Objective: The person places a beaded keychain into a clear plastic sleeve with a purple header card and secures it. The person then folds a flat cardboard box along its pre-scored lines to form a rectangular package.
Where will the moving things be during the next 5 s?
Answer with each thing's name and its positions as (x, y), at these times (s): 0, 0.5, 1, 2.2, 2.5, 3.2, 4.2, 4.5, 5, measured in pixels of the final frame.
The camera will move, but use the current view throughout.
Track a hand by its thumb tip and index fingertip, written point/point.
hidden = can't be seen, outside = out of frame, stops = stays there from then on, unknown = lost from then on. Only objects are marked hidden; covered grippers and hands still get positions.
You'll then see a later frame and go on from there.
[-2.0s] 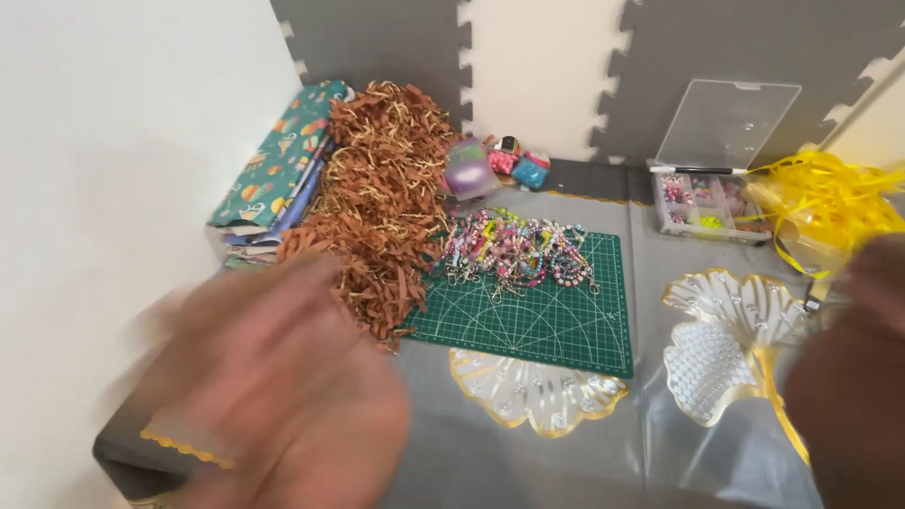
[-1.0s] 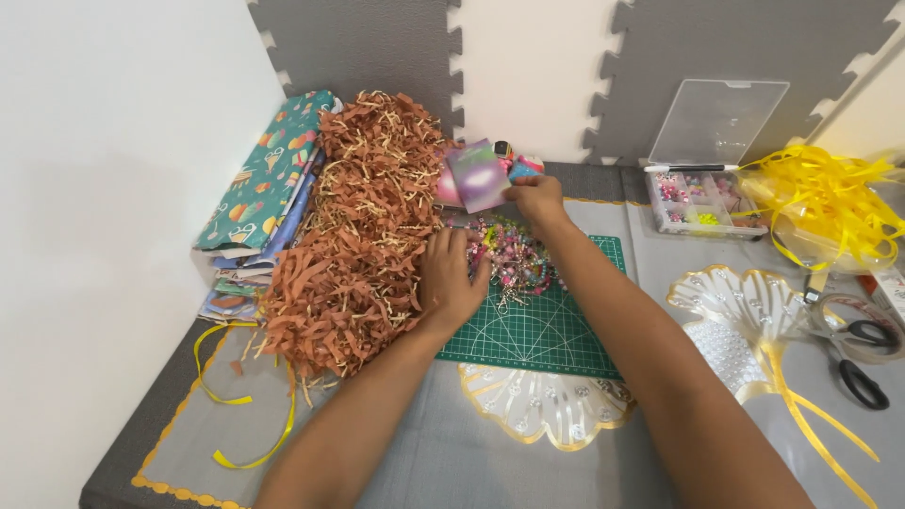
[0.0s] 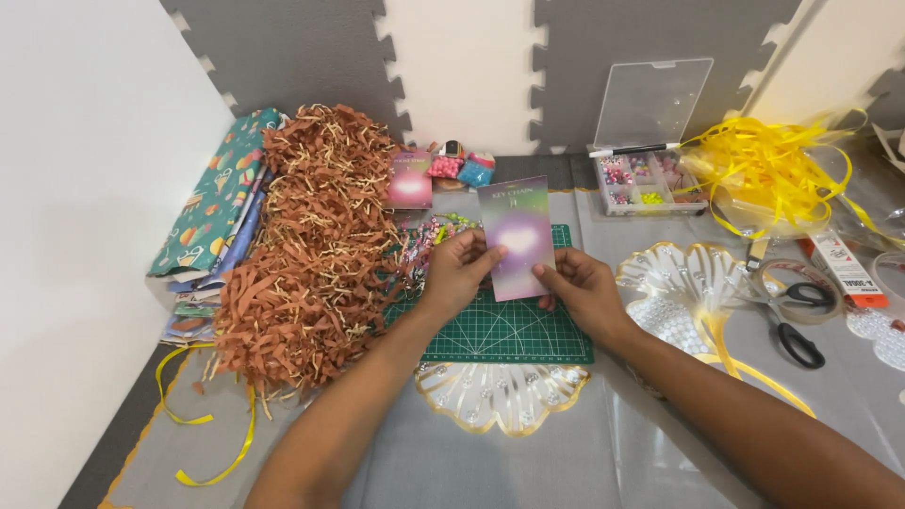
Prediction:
purple keychain header card: (518, 238) (501, 284) (489, 267) (512, 268) (570, 236) (563, 266) (576, 247) (575, 258) (518, 261)
green cutting mat: (491, 297) (491, 297) (491, 297) (491, 297) (491, 297) (490, 294) (524, 291) stops
left hand: (504, 249)/(499, 247) (499, 249)/(498, 251) (487, 233)/(487, 248) (499, 242)/(498, 232) (439, 284)/(433, 270) (427, 324)/(405, 293) (384, 280)/(391, 286) (407, 267)/(412, 264) (496, 254)/(497, 255)
right hand: (536, 270)/(535, 263) (534, 275)/(532, 274) (531, 276)/(531, 268) (550, 256)/(547, 257) (600, 241)/(594, 248) (595, 257)/(604, 260) (612, 248)/(611, 254) (609, 252)/(607, 255) (563, 276)/(557, 261)

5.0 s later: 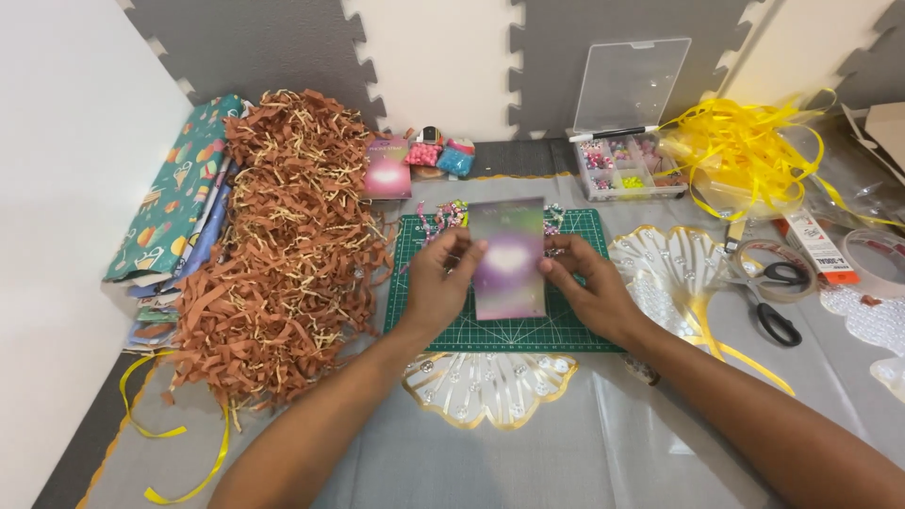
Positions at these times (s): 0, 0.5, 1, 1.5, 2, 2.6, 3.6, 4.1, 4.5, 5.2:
purple keychain header card: (508, 259) (458, 243) (454, 239) (433, 235) (413, 231) (398, 222) (431, 253) stops
left hand: (479, 244)/(480, 246) (433, 227)/(437, 234) (424, 230)/(431, 241) (411, 218)/(425, 232) (390, 222)/(401, 236) (380, 211)/(388, 230) (434, 238)/(441, 235) (440, 233)/(442, 238) (433, 229)/(433, 236) (432, 239)/(442, 238)
right hand: (548, 265)/(542, 249) (527, 305)/(524, 296) (510, 275)/(507, 256) (483, 254)/(482, 238) (494, 252)/(487, 243) (458, 264)/(458, 262) (476, 236)/(477, 231) (456, 262)/(459, 233) (461, 253)/(468, 241) (473, 241)/(470, 237)

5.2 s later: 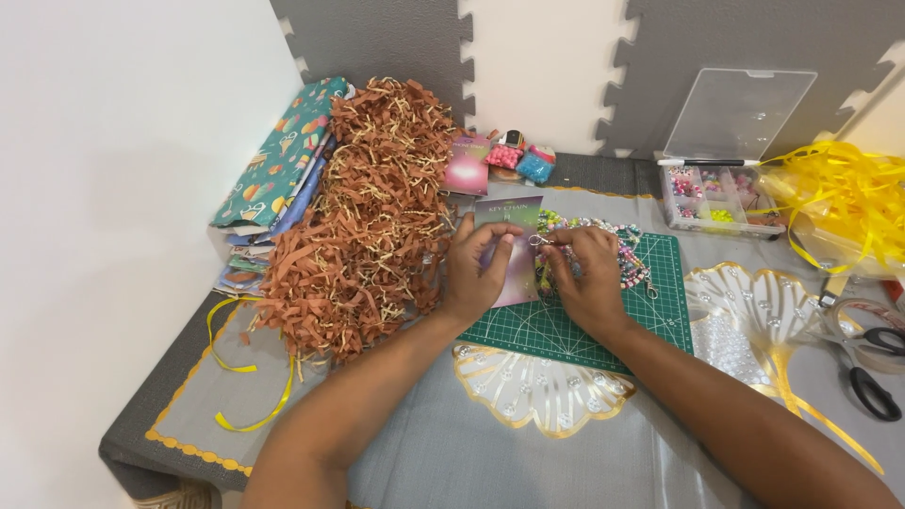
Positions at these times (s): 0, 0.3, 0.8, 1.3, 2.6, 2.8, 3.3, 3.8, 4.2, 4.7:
left hand: (509, 237)/(519, 237) (518, 245)/(517, 245) (523, 249)/(522, 246) (516, 247)/(526, 234) (519, 243)/(517, 243) (517, 244)/(518, 246) (518, 246)/(520, 249) (519, 246)/(521, 250) (520, 248)/(522, 250) (506, 239)/(490, 228)
right hand: (547, 246)/(545, 241) (538, 252)/(539, 244) (533, 253)/(537, 243) (540, 250)/(538, 250) (533, 270)/(529, 239) (532, 264)/(529, 242) (530, 263)/(528, 245) (525, 263)/(526, 243) (525, 267)/(528, 252) (533, 248)/(543, 233)

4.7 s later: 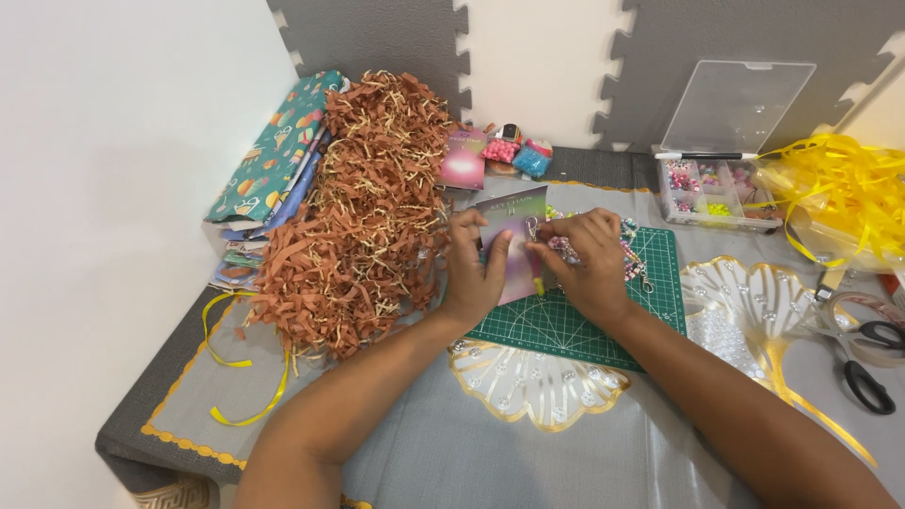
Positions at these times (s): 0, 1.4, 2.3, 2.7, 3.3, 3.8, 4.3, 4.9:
purple keychain header card: (512, 246) (557, 267) (554, 270) (548, 280) (550, 278) (517, 274) (517, 270) (523, 267)
pink and yellow beaded keychain: (537, 264) (575, 287) (569, 286) (565, 287) (573, 282) (540, 289) stops
left hand: (502, 232)/(486, 222) (530, 254)/(539, 265) (527, 251)/(539, 259) (534, 250)/(541, 255) (538, 251)/(540, 270) (504, 245)/(502, 258) (504, 242)/(507, 240) (515, 239)/(517, 245)
right hand: (529, 241)/(539, 226) (560, 256)/(575, 246) (557, 257)/(569, 245) (549, 263)/(556, 253) (561, 260)/(566, 247) (696, 173)/(757, 166) (514, 244)/(493, 253) (529, 255)/(534, 230)

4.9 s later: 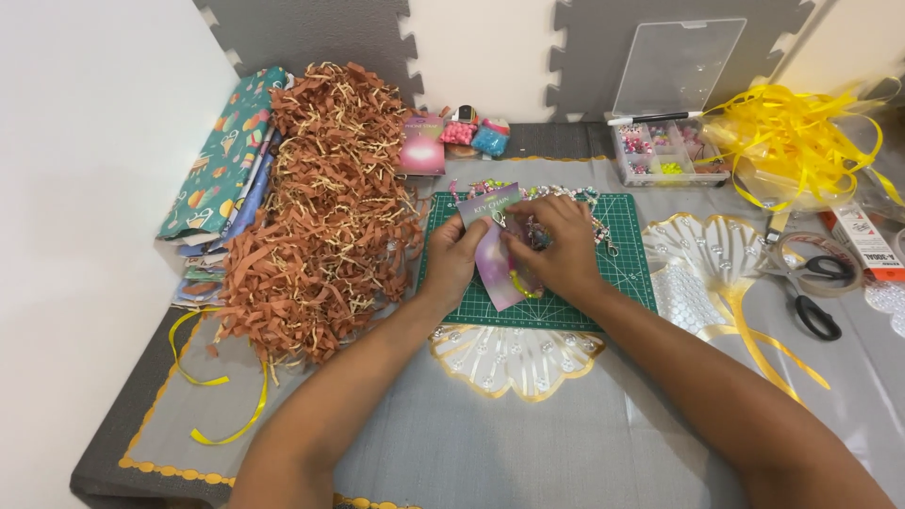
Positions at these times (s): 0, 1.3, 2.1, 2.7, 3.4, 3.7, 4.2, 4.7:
purple keychain header card: (499, 247) (499, 253) (503, 216) (518, 219) (511, 246) stops
pink and yellow beaded keychain: (519, 267) (517, 270) (506, 241) (519, 245) (513, 271) stops
left hand: (488, 221)/(491, 226) (488, 221)/(489, 229) (504, 219)/(485, 197) (529, 245)/(520, 230) (495, 230)/(490, 221) (480, 234)/(462, 205) stops
right hand: (504, 235)/(506, 209) (508, 235)/(509, 221) (513, 221)/(513, 216) (540, 195)/(534, 199) (530, 224)/(538, 218) (690, 174)/(695, 168) (894, 175)/outside outside

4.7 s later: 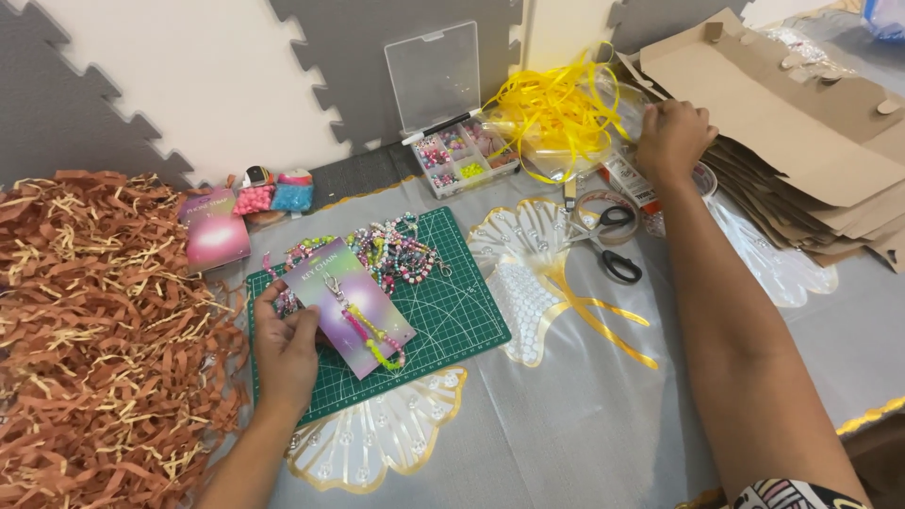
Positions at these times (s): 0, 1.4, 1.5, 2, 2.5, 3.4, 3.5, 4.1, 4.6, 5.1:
purple keychain header card: (348, 307) (357, 316) (349, 323) (360, 313) (430, 236) (431, 219) (434, 228) (429, 212) (425, 215) (421, 231)
pink and yellow beaded keychain: (366, 329) (376, 333) (364, 345) (387, 331) (424, 265) (404, 247) (409, 273) (429, 252) (421, 269) (416, 281)
clear plastic sleeve: (639, 117) (328, 317) (318, 303) (343, 334) (352, 326) (375, 331) (374, 333) (391, 350) (410, 374) (409, 369)
left hand: (312, 307)/(288, 284) (297, 295)/(294, 273) (289, 290)/(291, 277) (326, 295)/(321, 289) (334, 303)/(340, 292) (371, 326)/(366, 298) (372, 328)/(369, 299) (381, 335)/(381, 304) (413, 357)/(415, 321) (411, 351)/(411, 315)
right hand: (651, 104)/(650, 117) (382, 373)/(345, 329) (386, 356)/(360, 299) (382, 313)/(393, 281) (445, 244)/(440, 245) (428, 223)/(430, 215) (425, 225)/(425, 217) (440, 210)/(432, 205) (414, 253)/(431, 218) (412, 268)/(430, 235)

